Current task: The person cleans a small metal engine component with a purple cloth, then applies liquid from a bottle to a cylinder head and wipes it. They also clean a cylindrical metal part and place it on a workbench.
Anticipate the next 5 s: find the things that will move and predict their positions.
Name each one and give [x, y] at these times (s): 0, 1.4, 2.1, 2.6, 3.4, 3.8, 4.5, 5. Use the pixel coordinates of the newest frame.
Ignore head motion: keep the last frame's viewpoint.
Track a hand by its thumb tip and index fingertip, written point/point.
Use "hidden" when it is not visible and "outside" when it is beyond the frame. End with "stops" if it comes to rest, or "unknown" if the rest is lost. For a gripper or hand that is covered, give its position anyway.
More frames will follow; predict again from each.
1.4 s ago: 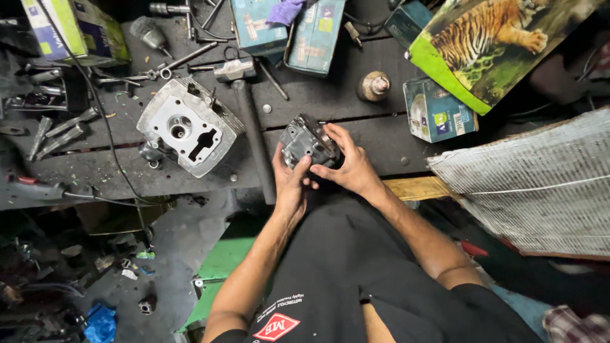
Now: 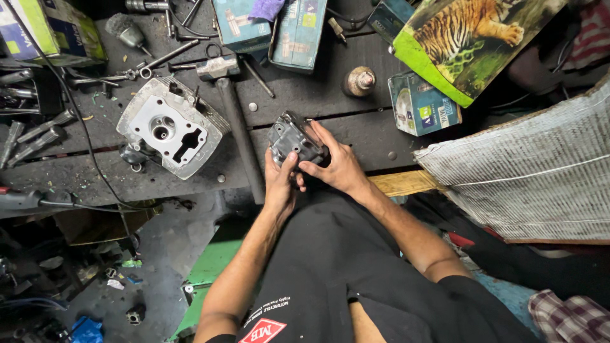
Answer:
left hand: [293, 152]/[283, 141] [295, 155]/[276, 138] [294, 153]/[281, 138] [294, 154]/[276, 137] [292, 158]/[272, 144] [288, 169]/[264, 151] [295, 156]/[265, 141] [295, 154]/[269, 136]
right hand: [302, 166]/[316, 120] [301, 145]/[309, 122] [299, 145]/[305, 116] [289, 151]/[298, 111] [301, 157]/[304, 114] [303, 155]/[321, 109] [304, 158]/[330, 111] [304, 158]/[328, 113]

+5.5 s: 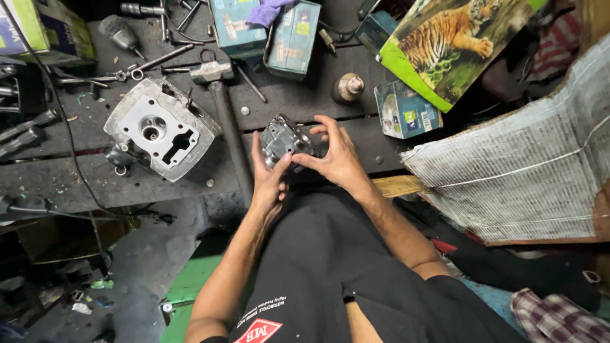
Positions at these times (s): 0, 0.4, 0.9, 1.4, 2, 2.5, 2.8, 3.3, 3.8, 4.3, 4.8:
purple cloth: [269, 10] [269, 10] [269, 10] [269, 10] [269, 10] [269, 10] [269, 10] [269, 10] outside [209, 198] outside
left hand: [288, 156]/[257, 137] [288, 155]/[257, 140] [287, 154]/[257, 138] [287, 154]/[261, 135] [287, 154]/[261, 136] [289, 154]/[265, 135] [287, 152]/[265, 132] [290, 150]/[266, 130] [285, 155]/[258, 140] [218, 217]/[212, 195] [182, 263]/[178, 224]
right hand: [297, 158]/[320, 114] [296, 158]/[322, 105] [296, 157]/[321, 102] [297, 157]/[312, 121] [302, 141]/[297, 117] [298, 126]/[291, 127] [302, 132]/[297, 128] [303, 121]/[294, 125] outside [149, 112]/[137, 84] [202, 282]/[161, 264]

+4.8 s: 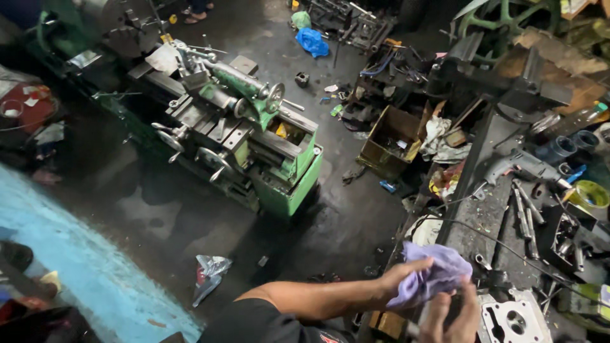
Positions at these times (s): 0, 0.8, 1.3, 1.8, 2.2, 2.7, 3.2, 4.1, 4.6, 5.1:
purple cloth: [431, 273] [410, 289] [370, 127] [330, 204] [427, 123] [460, 273] [569, 262] [585, 262] [560, 265] [573, 272]
grimy brown squeeze bottle: outside outside outside outside outside outside outside outside outside [509, 341]
silver cylinder head: [515, 321] [515, 321] [515, 321] [515, 321] [515, 321] [515, 321] [515, 321] [502, 319] [486, 314] [488, 310]
left hand: [432, 272]/[450, 285] [396, 313]/[420, 305] [338, 224]/[352, 231] [312, 244]/[324, 250] [387, 192]/[399, 188] [410, 243]/[413, 234] [451, 246]/[453, 237] [462, 266]/[490, 277] [446, 269]/[463, 270] [445, 280]/[494, 283]
right hand: [438, 297]/[462, 279] [411, 281]/[427, 240] [342, 202]/[382, 192] [368, 193]/[411, 188] [418, 302]/[416, 246] [386, 301]/[395, 280] outside outside outside [507, 324]/outside

